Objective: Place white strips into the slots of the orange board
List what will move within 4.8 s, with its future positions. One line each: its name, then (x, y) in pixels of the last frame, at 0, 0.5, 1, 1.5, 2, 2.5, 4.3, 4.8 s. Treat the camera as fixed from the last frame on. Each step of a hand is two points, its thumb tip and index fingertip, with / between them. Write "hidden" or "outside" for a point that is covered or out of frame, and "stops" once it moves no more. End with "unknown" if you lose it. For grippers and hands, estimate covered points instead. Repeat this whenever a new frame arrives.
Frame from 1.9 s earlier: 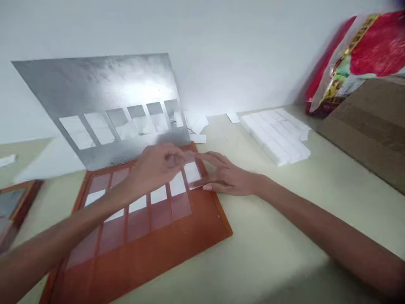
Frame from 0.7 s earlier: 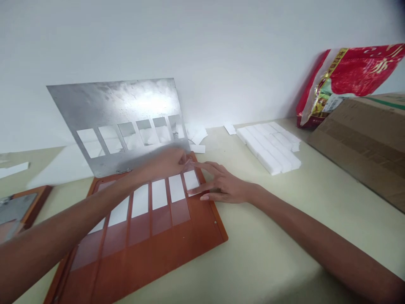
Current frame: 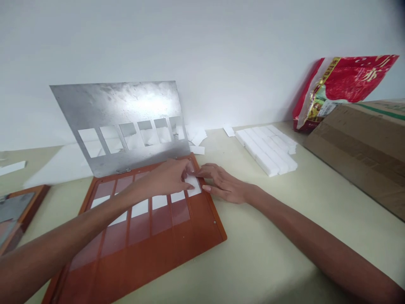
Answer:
left hand: (195, 185)/(190, 177) (198, 181)/(193, 184) (197, 180)/(192, 183) (196, 181)/(192, 183) (198, 181)/(190, 183) (185, 174)/(182, 173) (189, 180)/(193, 185) (183, 182)/(190, 190)
right hand: (205, 189)/(196, 173) (204, 188)/(197, 174) (204, 189)/(196, 174) (205, 192)/(194, 183) (204, 194)/(192, 192) (204, 194)/(192, 193) (203, 200)/(193, 193) (203, 200)/(193, 193)

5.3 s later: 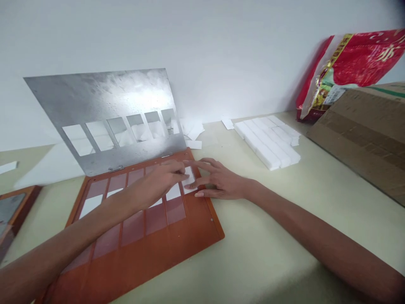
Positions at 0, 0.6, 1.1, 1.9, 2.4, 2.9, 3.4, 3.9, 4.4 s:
white rectangular strip: (189, 180) (189, 180) (189, 180) (185, 182) (192, 184) (174, 199) (118, 265) (94, 288) outside
left hand: (177, 180)/(188, 186) (161, 183)/(185, 190) (160, 187)/(185, 190) (189, 187)/(187, 171) (199, 174)/(191, 169) (167, 217)/(167, 211) (106, 282)/(112, 282) outside outside
right hand: (199, 197)/(187, 189) (201, 187)/(187, 185) (203, 181)/(188, 179) (209, 166)/(204, 160) (191, 182)/(201, 182) (168, 201)/(190, 205) (99, 282)/(126, 262) outside/(124, 285) outside

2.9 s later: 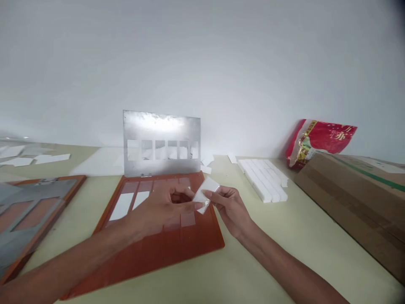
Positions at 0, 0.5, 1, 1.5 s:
white rectangular strip: (206, 195) (178, 221) (156, 237) (150, 256)
left hand: (201, 205)/(196, 206) (168, 231)/(166, 237) (147, 242)/(140, 254) (137, 256)/(133, 274)
right hand: (206, 194)/(213, 203) (176, 221)/(180, 222) (154, 243)/(171, 241) (144, 264)/(145, 254)

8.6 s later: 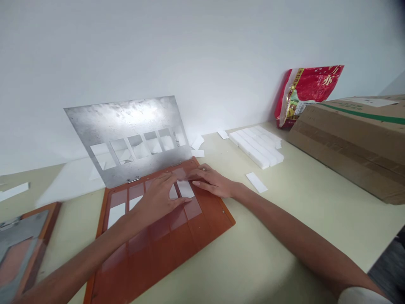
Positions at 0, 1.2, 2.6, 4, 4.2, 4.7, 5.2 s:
left hand: (191, 198)/(184, 180) (189, 196)/(184, 181) (187, 189)/(193, 187) (188, 187)/(181, 180) (187, 187)/(181, 182) (173, 190)/(188, 196) (180, 172)/(176, 173)
right hand: (195, 183)/(185, 178) (195, 185)/(184, 180) (197, 181)/(186, 181) (197, 192)/(186, 194) (197, 192)/(186, 193) stops

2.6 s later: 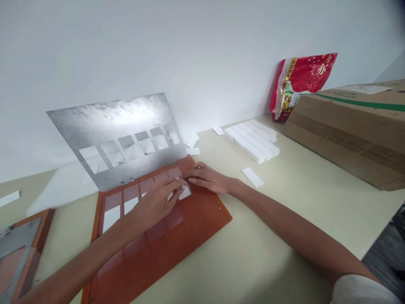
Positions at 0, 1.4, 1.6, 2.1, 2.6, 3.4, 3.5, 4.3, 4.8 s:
left hand: (182, 188)/(188, 186) (183, 186)/(176, 180) (182, 186)/(176, 182) (167, 191)/(184, 195) (174, 171)/(170, 173) (179, 173)/(172, 175) (180, 175)/(173, 176) (177, 181)/(178, 186) unknown
right hand: (191, 180)/(180, 181) (192, 191)/(181, 193) (192, 191)/(181, 193) (191, 193)/(184, 194) stops

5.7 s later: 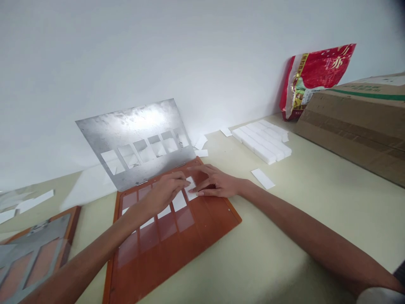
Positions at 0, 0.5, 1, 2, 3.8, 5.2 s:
white rectangular strip: (190, 188) (190, 188) (190, 188) (190, 188) (190, 188) (178, 201)
left hand: (185, 185)/(191, 191) (183, 188)/(191, 194) (177, 190)/(189, 196) unknown
right hand: (201, 196)/(192, 194) (201, 195)/(192, 194) (201, 195)/(193, 194) (201, 192)/(190, 191) (203, 180)/(193, 175) (179, 216)/(190, 209)

